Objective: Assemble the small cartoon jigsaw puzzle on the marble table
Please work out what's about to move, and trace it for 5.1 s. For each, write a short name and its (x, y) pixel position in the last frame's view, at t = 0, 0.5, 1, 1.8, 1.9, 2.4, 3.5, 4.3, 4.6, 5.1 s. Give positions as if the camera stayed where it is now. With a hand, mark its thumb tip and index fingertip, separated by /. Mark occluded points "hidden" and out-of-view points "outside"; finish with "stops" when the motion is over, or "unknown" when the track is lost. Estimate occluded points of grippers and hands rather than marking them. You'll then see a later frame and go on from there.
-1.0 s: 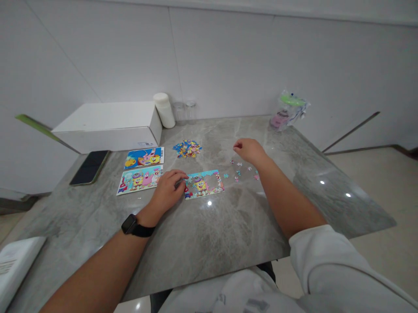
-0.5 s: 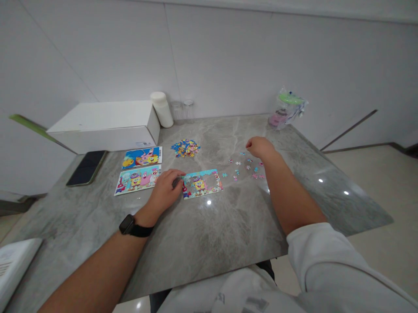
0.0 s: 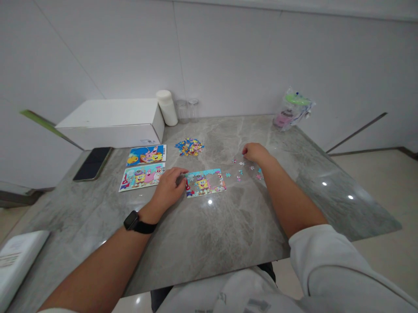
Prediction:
light blue puzzle piece: (244, 156) (241, 155) (236, 151) (193, 175) (192, 176) (190, 176) (190, 178) stops
left hand: (185, 179)/(188, 174) (185, 179)/(188, 175) (185, 179)/(188, 175) (191, 178)/(192, 180) (191, 179)/(192, 182) (188, 177)/(189, 181) (189, 178)/(190, 182) (188, 181)/(193, 179) stops
right hand: (247, 157)/(243, 155) (244, 159)/(240, 158) (236, 153)/(233, 152) (197, 174)/(195, 173) (196, 176)/(194, 175) (195, 176)/(193, 173) (196, 180)/(194, 178) stops

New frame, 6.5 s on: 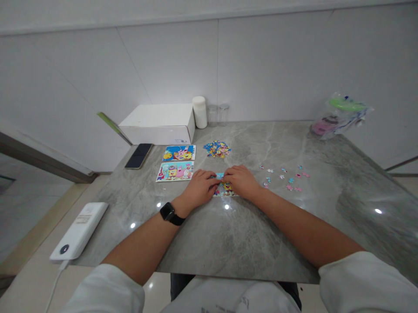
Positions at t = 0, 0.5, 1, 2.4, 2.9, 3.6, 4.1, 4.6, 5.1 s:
red and blue puzzle piece: (263, 167) (263, 167) (263, 167) (263, 167) (262, 166) (261, 164) (261, 167) (257, 162) (227, 168)
left hand: (217, 186)/(222, 183) (220, 188)/(222, 182) (220, 191)/(223, 183) (215, 179)/(219, 170) (209, 173)/(214, 166) (210, 173)/(214, 166) (212, 174)/(215, 166) (212, 174)/(215, 166) (213, 176)/(216, 170)
right hand: (227, 182)/(222, 182) (228, 181)/(221, 181) (229, 178)/(222, 177) (230, 177)/(223, 174) (252, 152)/(244, 145) (265, 166)/(259, 164) (264, 170)/(261, 168) (259, 165)/(256, 163) (228, 169)/(228, 167)

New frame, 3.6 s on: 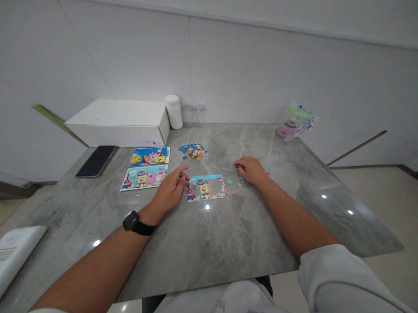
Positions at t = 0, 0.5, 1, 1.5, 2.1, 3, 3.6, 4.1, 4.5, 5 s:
red and blue puzzle piece: (235, 165) (236, 168) (232, 164) (202, 171) (195, 182) (194, 183) (194, 185) (194, 186) stops
left hand: (184, 177)/(189, 169) (186, 178)/(190, 169) (186, 178)/(190, 169) (188, 180)/(191, 174) (193, 183)/(192, 187) (192, 183)/(191, 189) (191, 180)/(189, 188) (192, 184)/(190, 188) (191, 187)/(191, 190) (192, 188)/(191, 192)
right hand: (239, 167)/(234, 165) (238, 171)/(236, 168) (234, 167)/(231, 164) (203, 172)/(204, 170) (199, 185)/(197, 183) (198, 187)/(195, 184) (198, 188)/(195, 187) (198, 187)/(196, 184) (198, 191)/(194, 188) (198, 190)/(195, 188)

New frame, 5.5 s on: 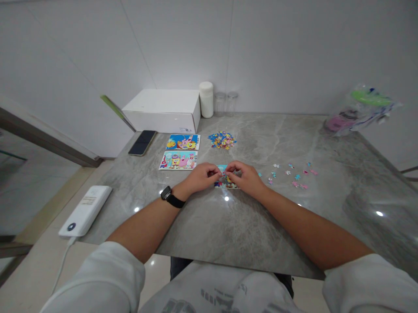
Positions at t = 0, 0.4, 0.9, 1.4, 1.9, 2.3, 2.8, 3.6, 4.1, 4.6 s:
left hand: (220, 174)/(219, 179) (218, 184)/(218, 174) (220, 187)/(220, 175) (220, 187)/(220, 176) (220, 187)/(220, 176) (220, 188)/(220, 177) (220, 188)/(219, 177) (221, 186)/(220, 179) (218, 168)/(210, 177) (216, 167)/(208, 175)
right hand: (227, 174)/(225, 173) (223, 179)/(219, 179) (222, 180)/(219, 180) (223, 179)/(219, 180) (222, 181)/(219, 180) (222, 181)/(219, 181) (231, 177)/(222, 179) (241, 166)/(232, 166) (294, 153)/(284, 150) (307, 160)/(302, 156)

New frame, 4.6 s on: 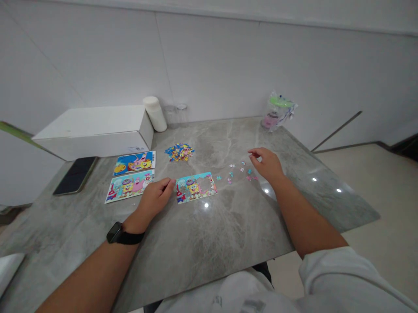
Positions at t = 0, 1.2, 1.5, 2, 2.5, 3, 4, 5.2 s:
pink and blue puzzle piece: (251, 162) (251, 162) (251, 162) (251, 162) (256, 158) (253, 159) (252, 157) (222, 158)
left hand: (174, 182)/(168, 193) (174, 182)/(167, 194) (174, 183)/(167, 194) (175, 183)/(168, 194) (175, 183)/(169, 194) (176, 183)/(172, 193) (178, 185)/(173, 194) (184, 191)/(187, 188)
right hand: (252, 156)/(248, 154) (255, 159)/(252, 159) (248, 161)/(245, 161) (268, 163)/(263, 160) (257, 159)/(254, 158) (254, 161)/(252, 159) (254, 161)/(251, 159) (227, 158)/(229, 157)

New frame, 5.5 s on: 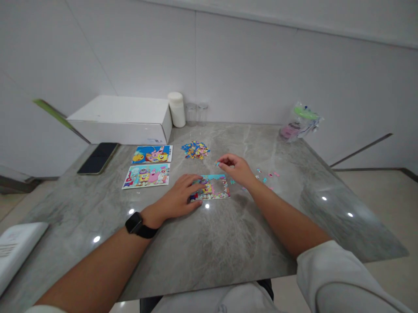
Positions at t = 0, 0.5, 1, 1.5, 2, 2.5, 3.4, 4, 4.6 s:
pink and blue puzzle piece: (217, 163) (213, 175) (211, 179) stops
left hand: (202, 202)/(208, 188) (202, 205)/(209, 191) (201, 205)/(209, 193) (201, 205)/(209, 193) (201, 205)/(209, 192) (201, 205)/(209, 192) (201, 205)/(209, 192) (200, 200)/(209, 192) (194, 202)/(196, 183)
right hand: (218, 165)/(218, 164) (214, 177)/(212, 176) (213, 180)/(210, 180) (213, 181)/(210, 181) (213, 182)/(210, 181) (212, 182)/(210, 182) (212, 183)/(209, 182) (217, 177)/(212, 177) (230, 197)/(223, 184)

